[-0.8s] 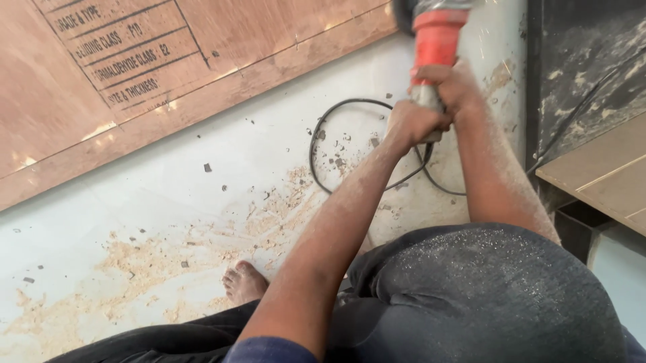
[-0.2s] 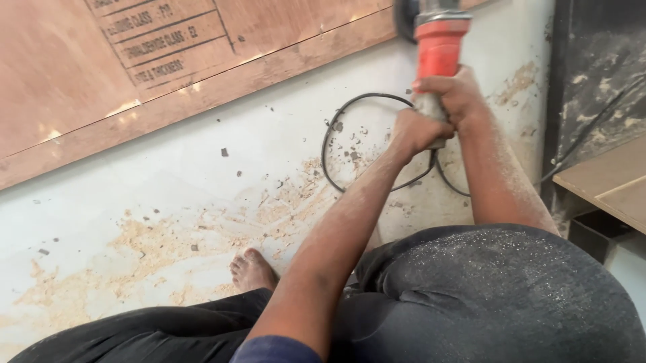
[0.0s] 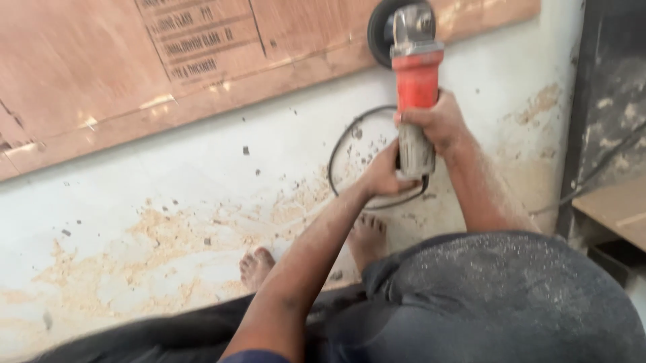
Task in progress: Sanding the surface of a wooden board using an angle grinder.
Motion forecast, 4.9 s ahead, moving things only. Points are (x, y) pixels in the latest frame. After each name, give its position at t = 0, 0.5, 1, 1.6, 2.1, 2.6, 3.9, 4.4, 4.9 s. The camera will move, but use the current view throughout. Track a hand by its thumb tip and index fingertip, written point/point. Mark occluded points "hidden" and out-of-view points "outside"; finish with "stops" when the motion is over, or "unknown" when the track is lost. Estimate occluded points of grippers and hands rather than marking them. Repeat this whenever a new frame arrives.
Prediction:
red and grey angle grinder: (417, 83) (357, 90) (480, 45) (295, 95) (466, 80) (626, 80) hidden hidden hidden
left hand: (419, 176)/(411, 142) (384, 169)/(373, 148) (361, 192)/(358, 170) outside unknown
right hand: (399, 114)/(404, 101) (351, 124)/(355, 102) (455, 69)/(457, 66) (298, 126)/(302, 111) (446, 102)/(453, 89) (591, 96)/(645, 77) unknown

